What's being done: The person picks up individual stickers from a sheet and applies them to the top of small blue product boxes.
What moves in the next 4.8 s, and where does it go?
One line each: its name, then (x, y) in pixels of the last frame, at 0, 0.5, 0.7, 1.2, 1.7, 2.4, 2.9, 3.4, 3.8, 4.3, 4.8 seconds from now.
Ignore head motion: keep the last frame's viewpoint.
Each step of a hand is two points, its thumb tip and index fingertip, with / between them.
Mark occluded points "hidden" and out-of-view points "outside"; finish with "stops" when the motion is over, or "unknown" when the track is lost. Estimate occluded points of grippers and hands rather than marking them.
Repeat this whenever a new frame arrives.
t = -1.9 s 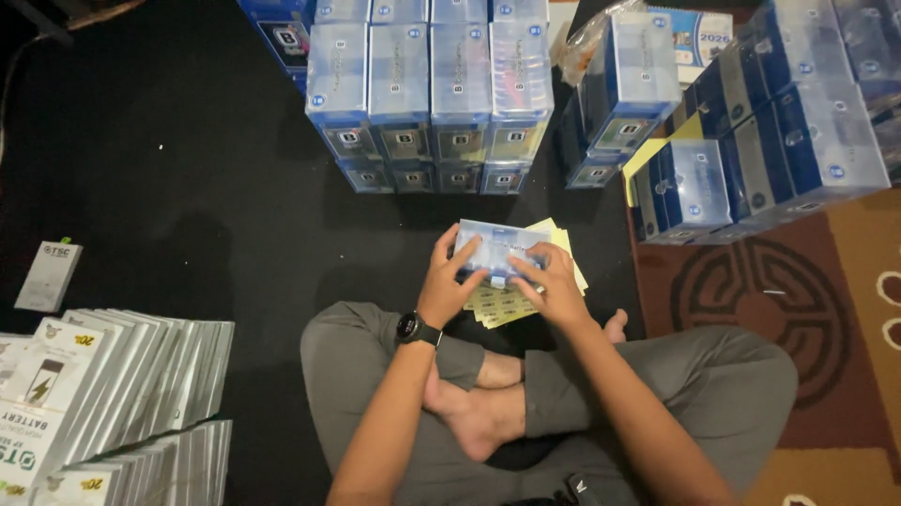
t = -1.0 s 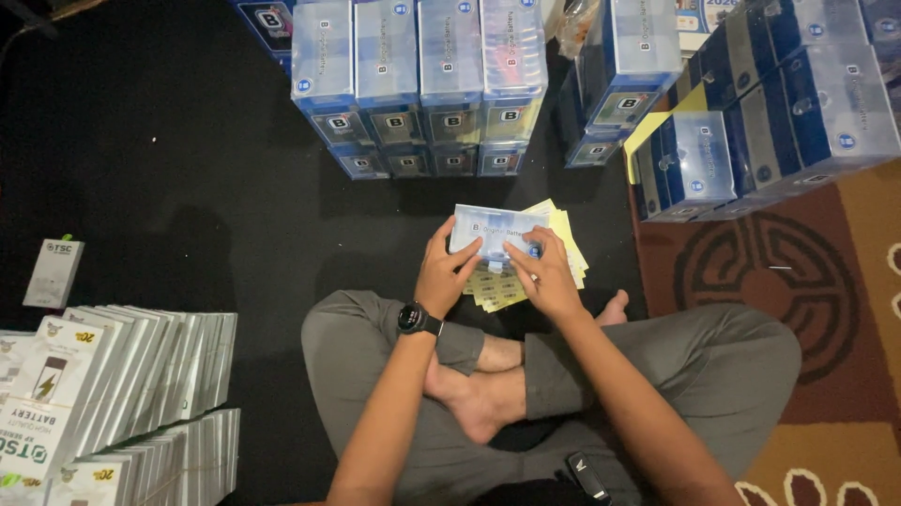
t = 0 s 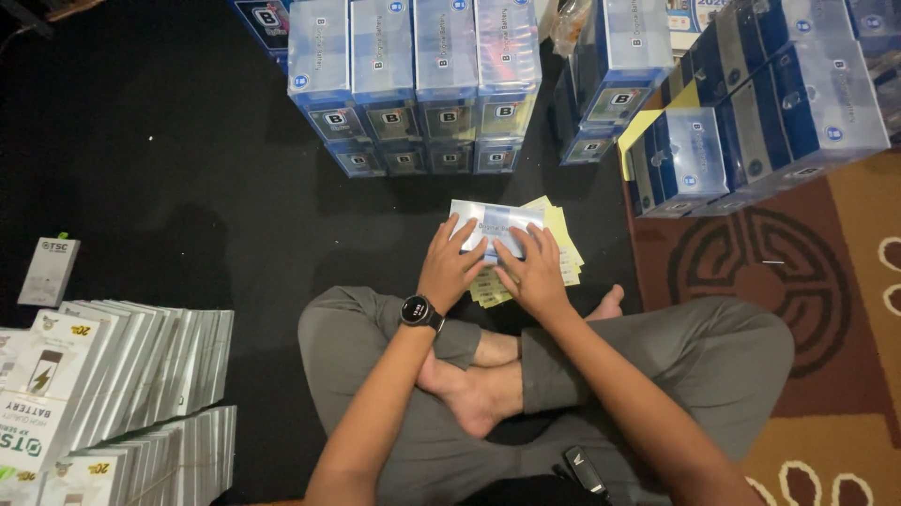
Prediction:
right hand: (495, 267)/(491, 241) (498, 258)/(495, 238) (496, 257)/(495, 237) (497, 254)/(494, 237) (496, 255)/(494, 238) (497, 258)/(490, 245) (500, 258)/(494, 254) (496, 254)/(497, 247) stops

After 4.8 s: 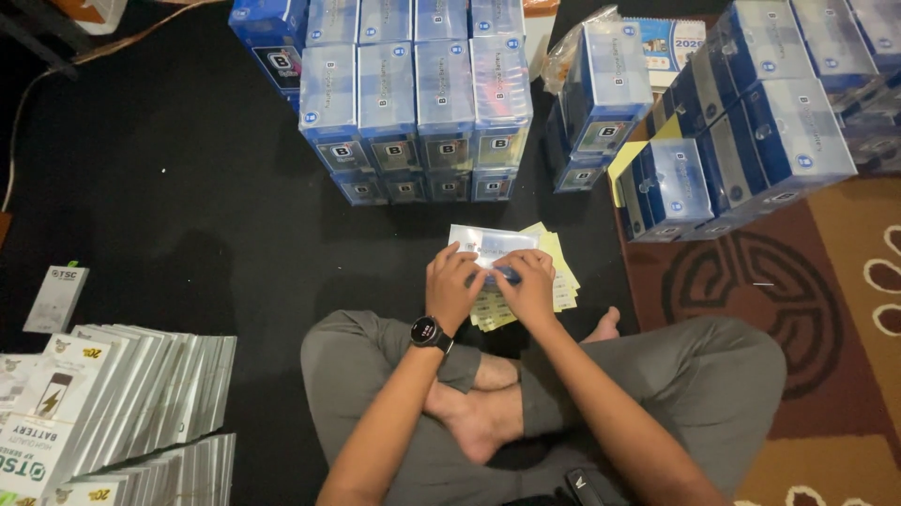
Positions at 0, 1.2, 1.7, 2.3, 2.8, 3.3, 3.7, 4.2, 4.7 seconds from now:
blue battery box: (494, 253) (491, 257) (483, 256) (471, 281) (471, 286) (467, 283) (480, 273) (546, 250) (728, 175)
left hand: (486, 272)/(479, 274) (455, 254)/(446, 248) (460, 255)/(447, 251) (435, 266)/(431, 249) (427, 247)/(440, 250) (423, 249)/(430, 251) (440, 255)/(440, 259) (499, 275)/(483, 238) (689, 254)/(677, 192)
right hand: (491, 274)/(494, 267) (498, 292)/(537, 229) (503, 295)/(532, 237) (479, 348)/(506, 258) (478, 359)/(500, 263) (471, 350)/(506, 257) (470, 328)/(527, 264) (542, 289)/(597, 251) (670, 224)/(770, 212)

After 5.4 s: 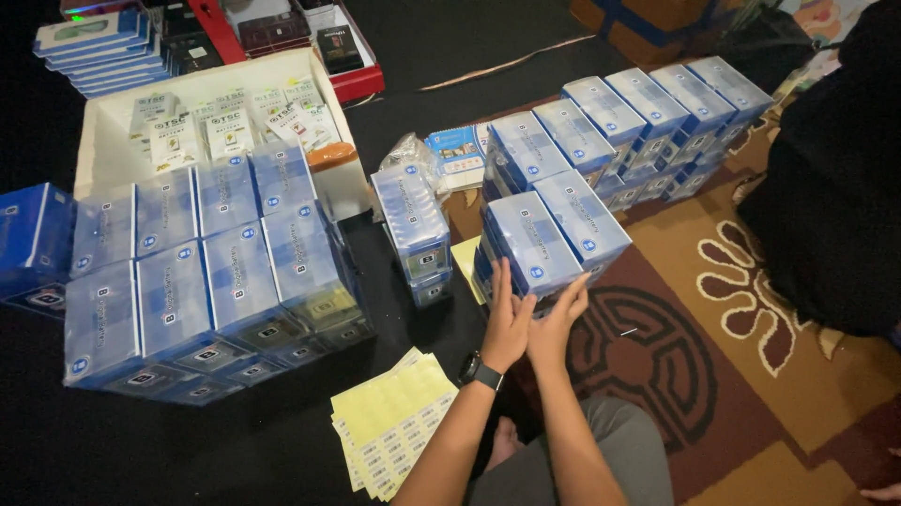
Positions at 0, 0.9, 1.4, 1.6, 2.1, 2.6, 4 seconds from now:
left hand: (530, 293)/(502, 255) (529, 291)/(501, 253) (491, 340)/(481, 314) (444, 377)/(440, 357) (363, 432)/(335, 421) (358, 432)/(338, 410) (353, 436)/(335, 413)
right hand: (513, 303)/(586, 273) (510, 296)/(574, 279) (470, 355)/(485, 344) (430, 387)/(440, 378) (436, 415)/(456, 372) (438, 401)/(448, 369) (441, 402)/(453, 380)

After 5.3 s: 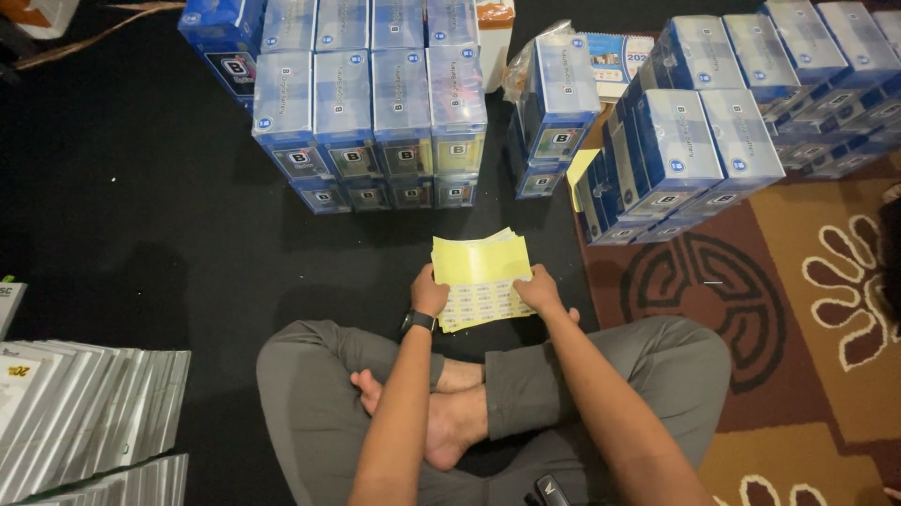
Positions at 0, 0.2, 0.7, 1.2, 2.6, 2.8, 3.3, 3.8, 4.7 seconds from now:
stack of yellow sticker sheets: (481, 280) (483, 280) (483, 261) (482, 260) (485, 252) (484, 256) (484, 258) (483, 258) (463, 258)
left hand: (446, 288)/(441, 267) (447, 288)/(442, 265) (450, 272)/(431, 251) (447, 249)/(440, 260) (445, 263)/(440, 251) (446, 264)/(441, 250) (446, 264)/(443, 250) (440, 267)/(434, 252) (425, 268)/(413, 259)
right hand: (513, 282)/(526, 276) (512, 282)/(526, 276) (517, 273)/(534, 266) (517, 260)/(520, 253) (525, 262)/(530, 240) (521, 265)/(526, 245) (520, 269)/(523, 248) (522, 266)/(524, 248) (500, 262)/(508, 249)

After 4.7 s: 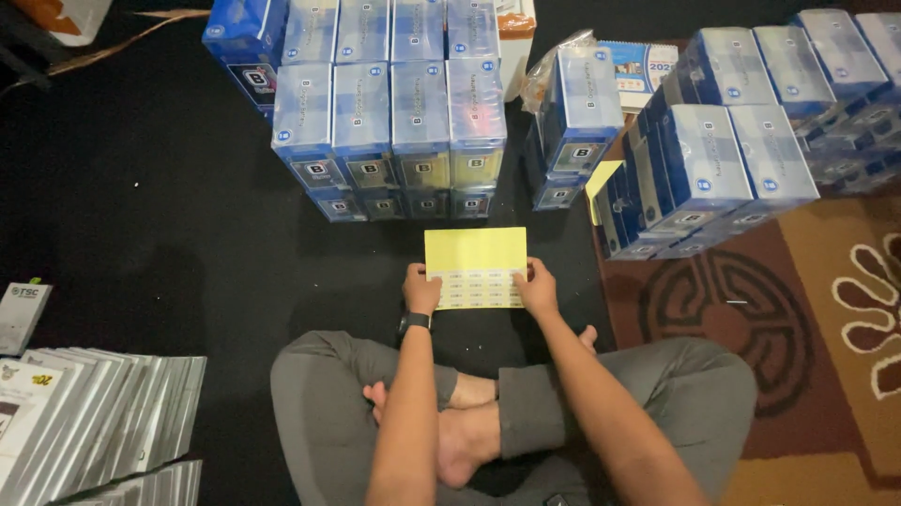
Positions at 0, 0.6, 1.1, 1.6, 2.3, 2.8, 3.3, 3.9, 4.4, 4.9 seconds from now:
blue battery box: (583, 107) (583, 107) (583, 107) (583, 103) (588, 145) (577, 243) (560, 257) (554, 262) (553, 268) (550, 287)
left hand: (437, 278)/(425, 268) (431, 282)/(421, 273) (436, 277)/(420, 263) (484, 274)/(487, 265) (487, 276)/(493, 274) (514, 295)/(520, 283) (524, 323)/(530, 296) (530, 321)/(527, 287) (550, 334)/(515, 284) (530, 328)/(507, 270)
right hand: (513, 274)/(521, 261) (508, 278)/(520, 260) (521, 254)/(548, 228) (545, 162)/(619, 142) (555, 186)/(620, 174) (542, 282)/(605, 279) (530, 298)/(592, 285) (560, 281)/(590, 272) (543, 306)/(571, 295) (533, 344)/(560, 314)

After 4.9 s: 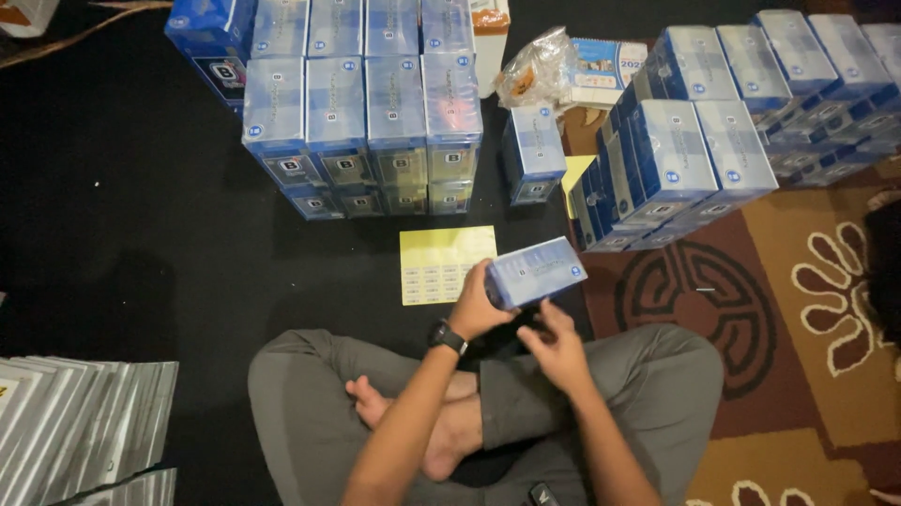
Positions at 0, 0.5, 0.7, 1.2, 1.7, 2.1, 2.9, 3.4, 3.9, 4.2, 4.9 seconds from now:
blue battery box: (536, 274) (513, 275) stops
left hand: (518, 315)/(494, 259) (483, 305)/(471, 246) (477, 306)/(464, 247) (498, 318)/(501, 286) (497, 318)/(504, 291) (506, 309)/(502, 292) (507, 295)/(504, 298) stops
right hand: (521, 330)/(546, 300) (549, 300)/(564, 261) (539, 301)/(548, 265) (511, 303)/(513, 290) (510, 301)/(511, 293) (514, 304)/(519, 291) (517, 297)/(519, 294) stops

